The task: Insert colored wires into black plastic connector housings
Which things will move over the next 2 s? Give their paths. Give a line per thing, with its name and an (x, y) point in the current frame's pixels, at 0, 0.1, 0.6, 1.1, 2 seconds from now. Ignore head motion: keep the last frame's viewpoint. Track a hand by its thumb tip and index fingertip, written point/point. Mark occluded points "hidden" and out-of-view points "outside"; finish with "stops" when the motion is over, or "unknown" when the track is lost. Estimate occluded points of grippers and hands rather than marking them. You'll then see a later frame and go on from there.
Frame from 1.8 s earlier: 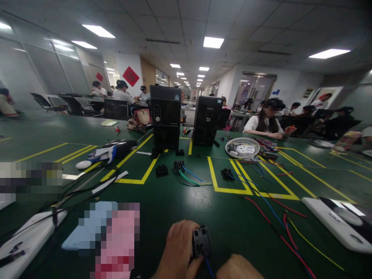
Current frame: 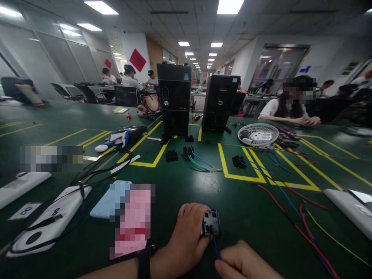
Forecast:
right hand: (213, 262)/outside (220, 252)/(241, 274) (213, 272)/outside (231, 263)/outside (221, 273)/outside

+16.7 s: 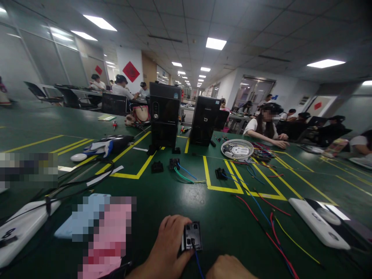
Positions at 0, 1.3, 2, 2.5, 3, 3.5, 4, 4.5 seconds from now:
blue wire: (199, 263) (196, 261) hidden hidden hidden (200, 252) (198, 254) (194, 249)
left hand: (186, 250)/(194, 228) (184, 246)/(192, 224) (184, 248)/(191, 226) (186, 246)/(191, 228) (186, 246)/(192, 226) (185, 246)/(192, 226) (184, 246)/(191, 224) (185, 241)/(189, 221)

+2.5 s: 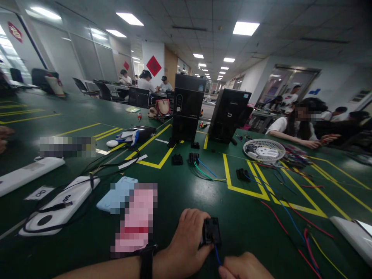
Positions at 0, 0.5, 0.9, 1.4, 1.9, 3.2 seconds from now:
blue wire: hidden hidden (222, 254) (216, 253) (217, 249) (216, 263)
left hand: (206, 243)/(213, 226) (206, 243)/(214, 225) (205, 243)/(214, 225) (203, 242)/(211, 222) (205, 238)/(209, 219) (206, 240)/(213, 223)

